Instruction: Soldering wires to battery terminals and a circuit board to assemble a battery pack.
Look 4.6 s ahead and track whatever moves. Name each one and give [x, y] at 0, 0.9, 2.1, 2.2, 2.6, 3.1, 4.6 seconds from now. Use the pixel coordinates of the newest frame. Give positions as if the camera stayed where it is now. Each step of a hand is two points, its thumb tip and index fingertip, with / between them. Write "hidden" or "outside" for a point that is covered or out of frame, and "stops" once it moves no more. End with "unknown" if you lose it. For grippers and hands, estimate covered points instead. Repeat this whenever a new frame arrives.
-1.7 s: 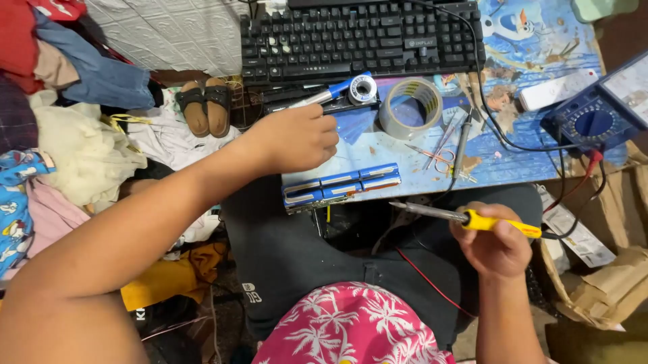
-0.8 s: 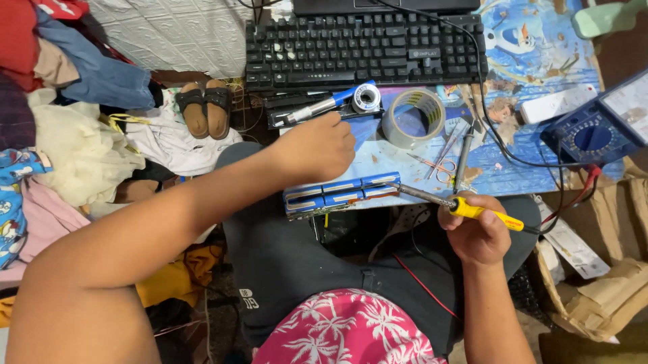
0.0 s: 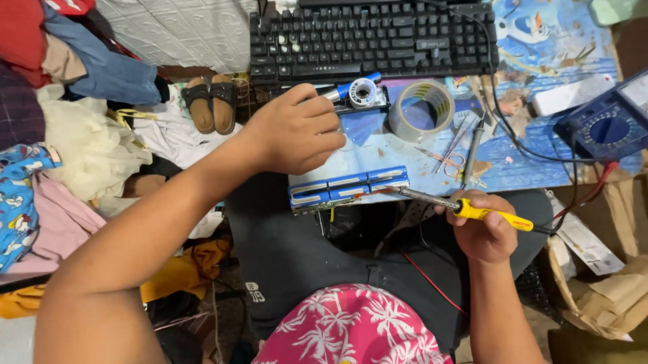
yellow soldering iron: [465, 208] [448, 220] [435, 219] [435, 219] [435, 219] [445, 219] [452, 212]
left hand: [339, 142]/[330, 140] [342, 201]/[340, 198] [345, 202]/[339, 201] [344, 202]/[338, 201] [344, 203]/[338, 201] [323, 189]/[324, 179] [322, 203]/[340, 187]
right hand: [490, 218]/[474, 204] [475, 226]/[454, 212] [457, 229]/[439, 214] [457, 229]/[439, 213] [458, 230]/[439, 214] [467, 223]/[450, 214] [476, 222]/[459, 207]

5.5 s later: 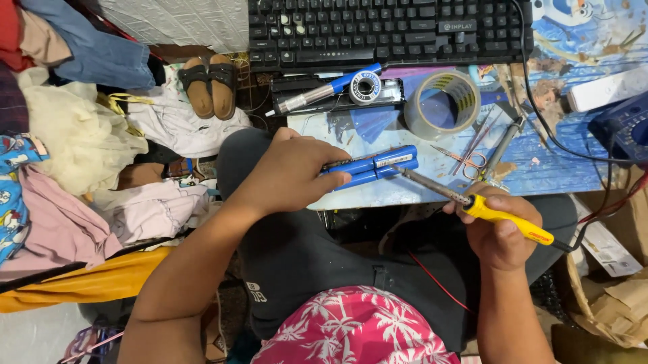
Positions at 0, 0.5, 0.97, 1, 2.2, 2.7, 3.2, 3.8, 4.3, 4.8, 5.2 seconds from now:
yellow soldering iron: [476, 205] [483, 196] [467, 184] [466, 184] [471, 162] [559, 223] [458, 224] [428, 177] [424, 181] stops
pink tweezers: [475, 144] [475, 144] [475, 144] [475, 144] [475, 144] [512, 164] [399, 217] [336, 150] [350, 119] [355, 122] [357, 131]
left hand: [347, 174]/[340, 181] [346, 171]/[346, 170] [355, 175]/[352, 164] [356, 176]/[353, 165] [358, 164]/[351, 158] [354, 155]/[354, 149] [392, 206]/[401, 198] [345, 150]/[340, 145] [362, 134]/[356, 125] [369, 137]/[364, 131] [367, 142]/[367, 138]
right hand: [502, 226]/[487, 203] [489, 223]/[496, 200] [444, 207]/[451, 206] [438, 205]/[446, 206] [461, 168]/[459, 172] [504, 210]/[552, 245] [422, 236]/[449, 241] [390, 195]/[412, 191] [387, 193]/[406, 194] [388, 195]/[408, 193] [386, 198]/[407, 194]

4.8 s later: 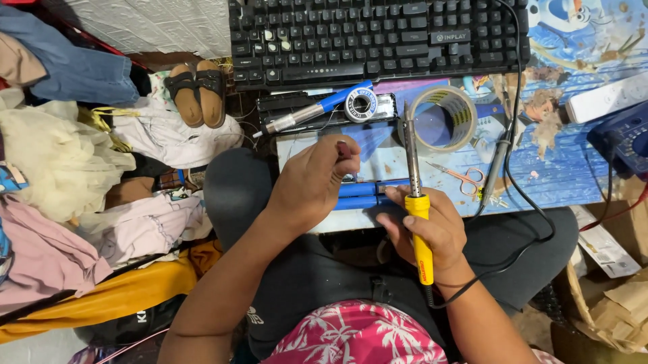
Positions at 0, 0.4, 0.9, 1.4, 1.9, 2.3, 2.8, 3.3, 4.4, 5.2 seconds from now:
yellow soldering iron: [417, 204] [417, 205] [419, 209] [436, 216] [423, 221] [416, 226] [415, 230] [409, 241] [423, 267] [411, 252]
blue battery pack with circuit board: [354, 194] [354, 194] [354, 194] [359, 205] [344, 218] [341, 218] [343, 212] [344, 198] [349, 222] [332, 194]
pink tweezers: [343, 150] [344, 160] [332, 184] [299, 216] [290, 250] [285, 241] [288, 227] [319, 275] hidden hidden
left hand: [359, 161]/[354, 155] [357, 168]/[356, 163] [338, 183]/[334, 172] [321, 193]/[327, 196] [323, 238]/[335, 225] [319, 227]/[329, 219] [324, 209]/[328, 206] [340, 237]/[340, 227] [345, 258]/[336, 229] [305, 227]/[306, 212]
right hand: [382, 218]/[401, 219] [379, 221]/[400, 219] [394, 227]/[396, 230] [401, 226]/[411, 231] [388, 222]/[401, 236] [384, 227]/[394, 242] [383, 231]/[394, 247] [374, 245]/[388, 258] [401, 281]/[407, 285] [387, 256]/[389, 271]

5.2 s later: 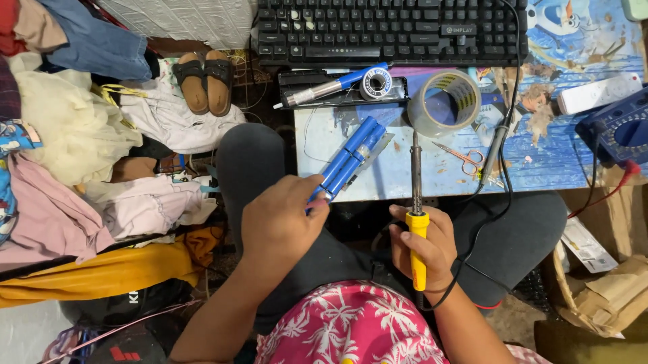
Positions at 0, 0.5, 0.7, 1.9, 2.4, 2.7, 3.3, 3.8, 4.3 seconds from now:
yellow soldering iron: [417, 220] [416, 210] [418, 211] [393, 201] [401, 209] [438, 229] [440, 224] [434, 231] [422, 242]
pink tweezers: hidden hidden hidden [318, 230] [295, 234] [305, 211] [305, 211] [317, 209] [318, 203]
left hand: [318, 195]/[320, 180] [322, 200]/[325, 181] [283, 186]/[304, 179] [338, 232]/[326, 222] [337, 209]/[338, 211] [336, 194]/[334, 193] [341, 194]/[336, 189] [344, 190]/[341, 186] [347, 191]/[345, 186]
right hand: [394, 226]/[397, 236] [393, 225]/[397, 228] [399, 233]/[401, 229] [364, 216]/[381, 223] [371, 222]/[387, 225] [443, 256]/[448, 233] [463, 252]/[446, 228] [461, 252]/[437, 234] [444, 264]/[418, 245]

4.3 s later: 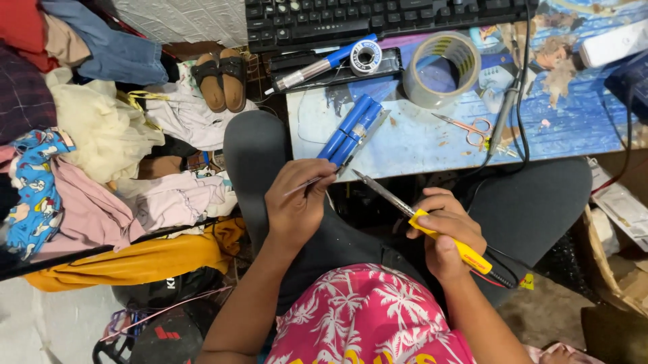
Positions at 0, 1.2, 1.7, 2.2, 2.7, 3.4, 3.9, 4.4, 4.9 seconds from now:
yellow soldering iron: [420, 219] [430, 176] [428, 181] [426, 189] [424, 190] stops
pink tweezers: [307, 184] [301, 166] [297, 161] stops
right hand: [444, 241]/[417, 222] [454, 181]/[442, 170] [449, 195]/[437, 182] [444, 199]/[432, 188] [441, 203]/[430, 192] [439, 204]/[427, 191] [439, 203]/[427, 189] [438, 204]/[426, 189] [439, 198]/[426, 190]

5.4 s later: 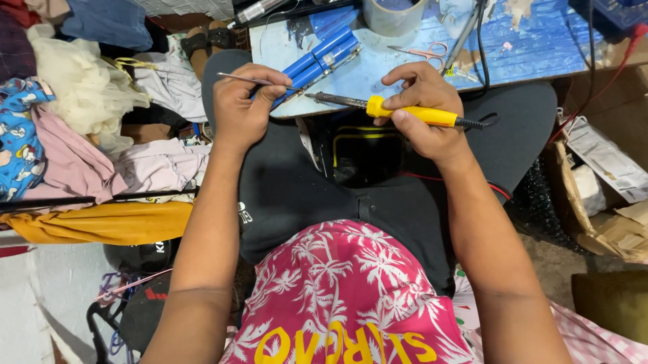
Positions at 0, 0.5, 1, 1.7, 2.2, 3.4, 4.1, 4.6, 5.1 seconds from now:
pink tweezers: [252, 80] [254, 80] [254, 81] [255, 82] [253, 83] [263, 95] stops
left hand: [284, 79]/[286, 85] [285, 78]/[287, 84] [283, 79]/[287, 86] [284, 80]/[287, 85] [289, 84]/[288, 86] [287, 90]/[281, 81] stops
right hand: [393, 110]/[385, 106] [393, 108]/[384, 105] [392, 109]/[383, 105] [392, 107]/[383, 104] [392, 112]/[384, 105] [402, 114]/[396, 112] [403, 118]/[394, 115] [399, 116]/[391, 113] [402, 119]/[396, 117]

